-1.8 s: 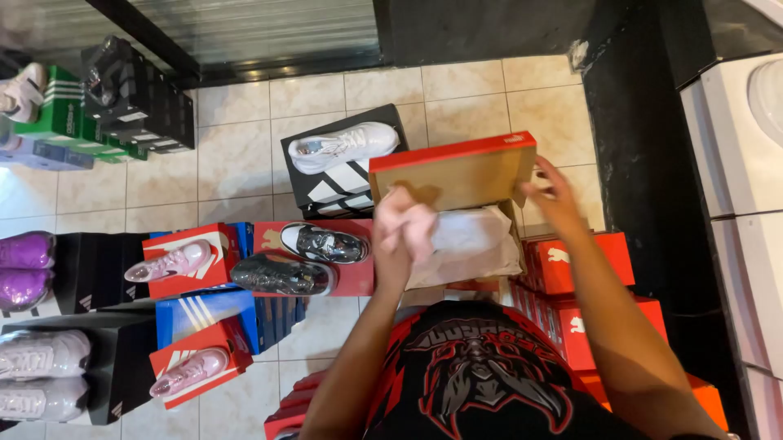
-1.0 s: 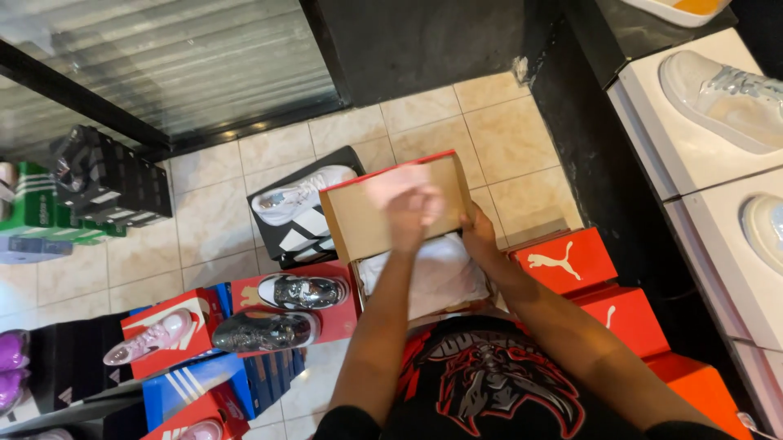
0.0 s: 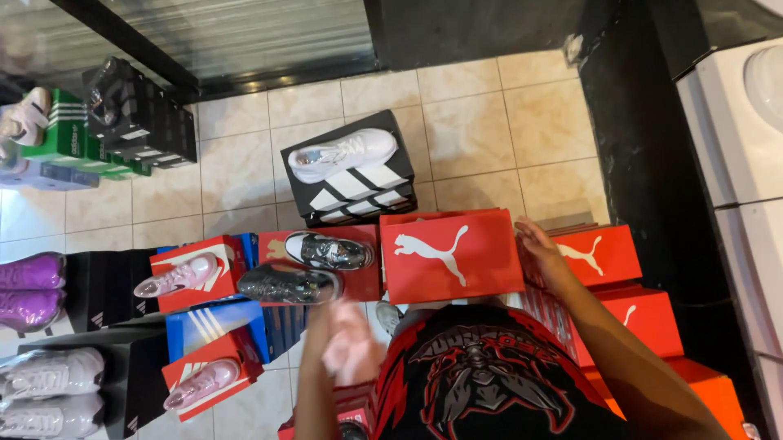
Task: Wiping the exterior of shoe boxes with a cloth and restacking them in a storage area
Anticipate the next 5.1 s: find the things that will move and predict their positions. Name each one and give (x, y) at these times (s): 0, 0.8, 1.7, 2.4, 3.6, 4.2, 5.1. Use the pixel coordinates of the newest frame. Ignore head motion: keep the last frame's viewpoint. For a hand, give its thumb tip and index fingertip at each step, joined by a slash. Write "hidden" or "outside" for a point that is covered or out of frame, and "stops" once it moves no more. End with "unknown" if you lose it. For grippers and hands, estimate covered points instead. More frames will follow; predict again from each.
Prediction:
pink cloth: (350, 342) (461, 323) (560, 311) (559, 303) (399, 321) (356, 320) (479, 231)
red Puma box with white logo: (448, 255) (529, 254) (590, 259) (600, 262) (609, 260) stops
left hand: (347, 314)/(347, 304) (472, 288)/(468, 278) (562, 280)/(552, 280) (565, 277)/(558, 280) (397, 324)/(391, 305) (351, 324)/(347, 304) (383, 258)/(348, 269)
right hand: (523, 245)/(519, 224) (599, 260)/(598, 244) (628, 235)/(626, 245) (647, 248)/(643, 256) (405, 338)/(400, 305) (342, 341)/(349, 308) (481, 239)/(486, 211)

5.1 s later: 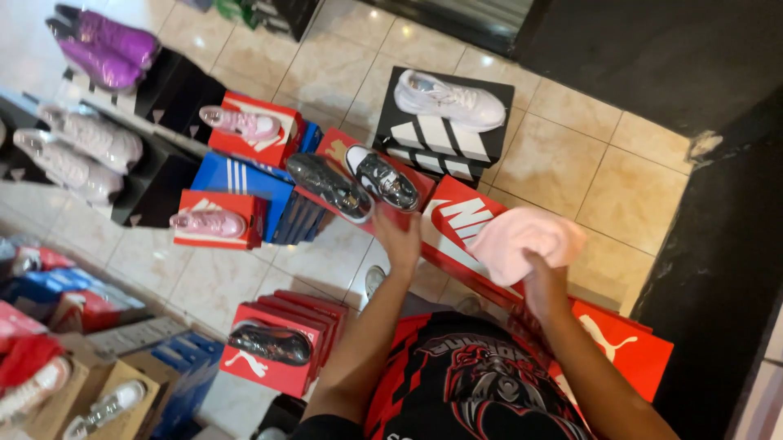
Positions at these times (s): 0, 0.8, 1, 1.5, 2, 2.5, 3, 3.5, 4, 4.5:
pink cloth: (526, 242) (544, 270) (563, 268) (463, 247) (477, 243) (495, 216) (474, 196) (485, 225) (521, 222) (569, 237)
red Nike box: (475, 232) (475, 232) (475, 232) (475, 247) (496, 235) (497, 235) (487, 237) (490, 238) (485, 227) (490, 253)
left hand: (423, 215)/(386, 205) (412, 189)/(386, 189) (410, 204)/(376, 198) (413, 242)/(399, 236) (438, 226)/(427, 234) (440, 225)/(429, 226) (427, 225)/(421, 227) (432, 228)/(426, 236) (428, 228)/(422, 230) (429, 235)/(421, 237)
right hand: (525, 249)/(543, 228) (543, 283)/(572, 269) (542, 285)/(571, 273) (444, 247)/(471, 222) (458, 250)/(469, 226) (483, 219)/(496, 194) (480, 187)/(490, 196) (477, 249)/(476, 219) (502, 226)/(524, 197) (581, 245)/(575, 250)

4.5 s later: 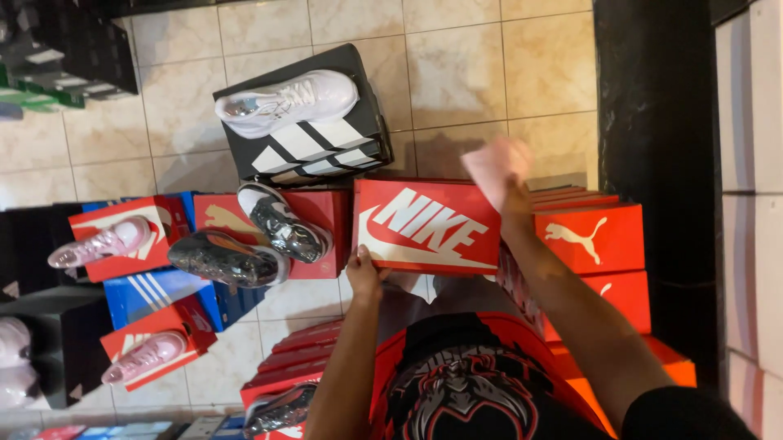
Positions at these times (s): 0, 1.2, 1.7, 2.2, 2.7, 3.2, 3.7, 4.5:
pink cloth: (495, 167) (378, 284) (348, 189) (360, 200) (356, 276) (354, 222) (346, 238) (281, 245)
red Nike box: (428, 226) (414, 222) (405, 175) (423, 177) (422, 227) (427, 228) (422, 242) (424, 233)
left hand: (360, 243)/(356, 245) (392, 297)/(382, 276) (363, 186)/(356, 189) (388, 199)/(372, 197) (384, 276)/(367, 268) (349, 222)/(360, 224) (356, 237)/(352, 245) (297, 222)/(280, 232)
right hand: (509, 172)/(509, 175) (387, 303)/(383, 295) (414, 220)/(424, 182) (447, 222)/(439, 193) (447, 260)/(455, 236) (457, 234)/(486, 189) (452, 245)/(487, 213) (527, 216)/(526, 176)

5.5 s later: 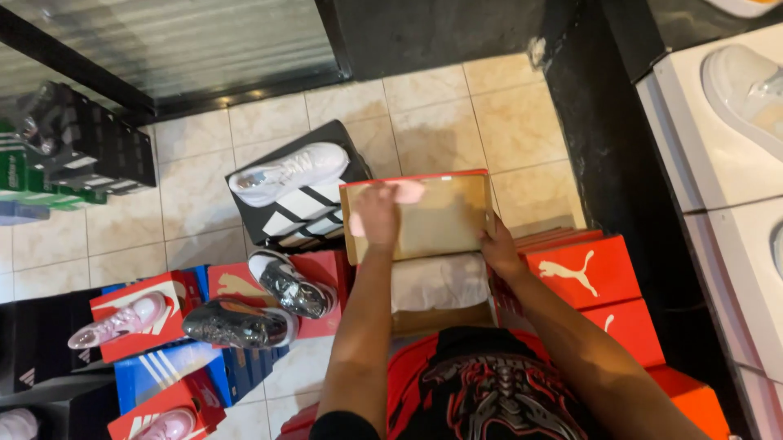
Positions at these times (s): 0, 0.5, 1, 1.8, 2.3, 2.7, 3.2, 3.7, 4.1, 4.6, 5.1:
pink cloth: (384, 200) (393, 200) (414, 258) (373, 325) (448, 360) (538, 329) (550, 322) (482, 310) (441, 313) (440, 316) (413, 359)
red Nike box: (426, 254) (426, 256) (434, 257) (427, 295) (524, 337) (593, 304) (605, 287) stops
black and white sneaker: (291, 285) (291, 285) (291, 285) (291, 285) (291, 285) (291, 285) (291, 285) (291, 285) (298, 279) (312, 286) (399, 328)
left hand: (402, 198)/(401, 193) (414, 199)/(422, 194) (401, 265)/(405, 261) (391, 300)/(367, 289) (479, 343)/(450, 311) (561, 318)/(532, 300) (572, 311)/(539, 289) (474, 317)/(465, 299) (315, 278)/(281, 263) (326, 292)/(312, 269) (361, 346)/(382, 325)
right hand: (481, 237)/(486, 210) (484, 238)/(490, 212) (491, 251)/(495, 225) (469, 288)/(483, 289) (590, 349)/(590, 337) (641, 300)/(647, 301) (638, 281)/(669, 273) (469, 326)/(471, 316) (432, 309)/(445, 294) (443, 314)/(450, 302) (421, 390)/(403, 359)

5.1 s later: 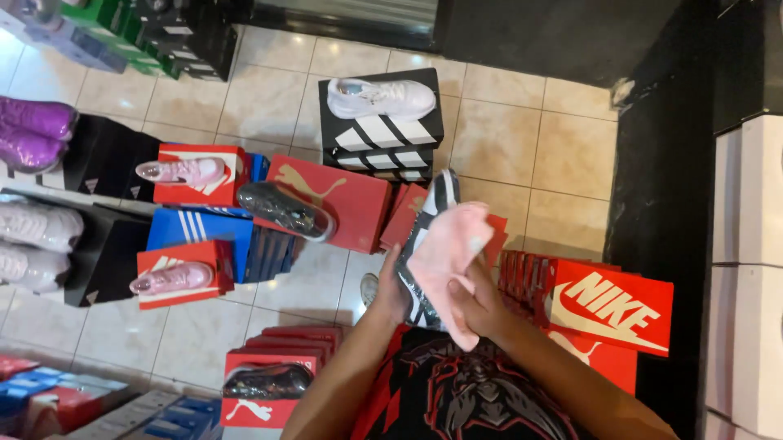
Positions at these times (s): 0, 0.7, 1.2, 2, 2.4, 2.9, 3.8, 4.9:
pink cloth: (450, 259) (417, 264) (390, 229) (480, 238) (499, 233) (484, 272) (483, 277) (455, 240)
black and white sneaker: (428, 251) (429, 296) (405, 274) (444, 259) (450, 246) (453, 218) (436, 216) (452, 274)
left hand: (397, 247)/(415, 242) (415, 293)/(415, 273) (387, 272)/(391, 243) (412, 268)/(425, 229) (409, 254)/(429, 231) (380, 238)/(409, 197) (399, 237)/(397, 193) (420, 259)/(427, 225)
right hand: (447, 287)/(442, 256) (425, 278)/(410, 255) (414, 241)/(402, 217) (461, 231)/(423, 186) (457, 229)/(482, 170) (473, 255)/(472, 224) (451, 318)/(470, 255) (467, 288)/(466, 265)

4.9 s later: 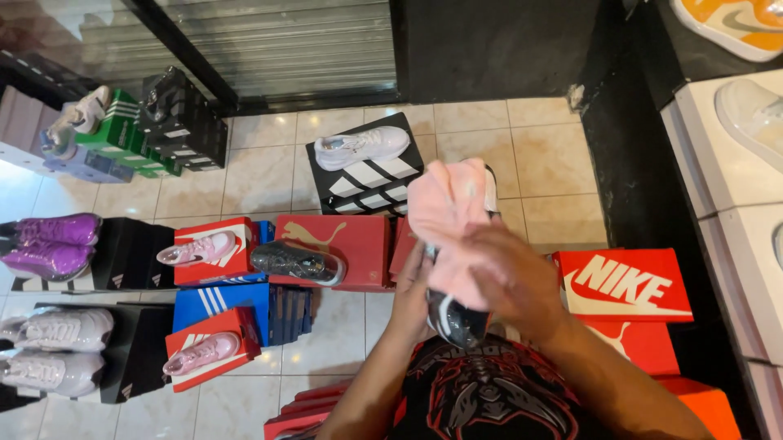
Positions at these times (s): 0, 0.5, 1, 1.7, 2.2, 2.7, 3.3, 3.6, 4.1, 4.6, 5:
pink cloth: (450, 226) (530, 251) (546, 286) (593, 306) (586, 355) (577, 357) (501, 286) (504, 278) (508, 253) (564, 249) (575, 268)
black and white sneaker: (460, 269) (459, 219) (506, 245) (547, 296) (623, 278) (634, 273) stops
dark red Puma box with gold logo: (404, 251) (404, 251) (404, 251) (404, 251) (404, 251) (404, 251) (445, 270) (452, 258) (452, 238) (453, 252) (457, 243)
left hand: (428, 259)/(427, 230) (432, 232)/(428, 203) (479, 246)/(468, 213) (532, 270)/(536, 269) (603, 288)/(609, 290) (560, 280)/(558, 289) (429, 265)/(401, 246) (427, 248)/(406, 241) (430, 247)/(413, 226) (465, 271)/(456, 265) (469, 285)/(460, 270)
right hand: (471, 264)/(465, 244) (497, 307)/(508, 303) (516, 296)/(515, 284) (600, 305)/(588, 293) (600, 348)/(596, 351) (589, 353)/(585, 353) (491, 267)/(505, 271) (496, 264)/(507, 264) (497, 236)/(502, 247) (558, 230)/(561, 237) (585, 255)/(590, 251)

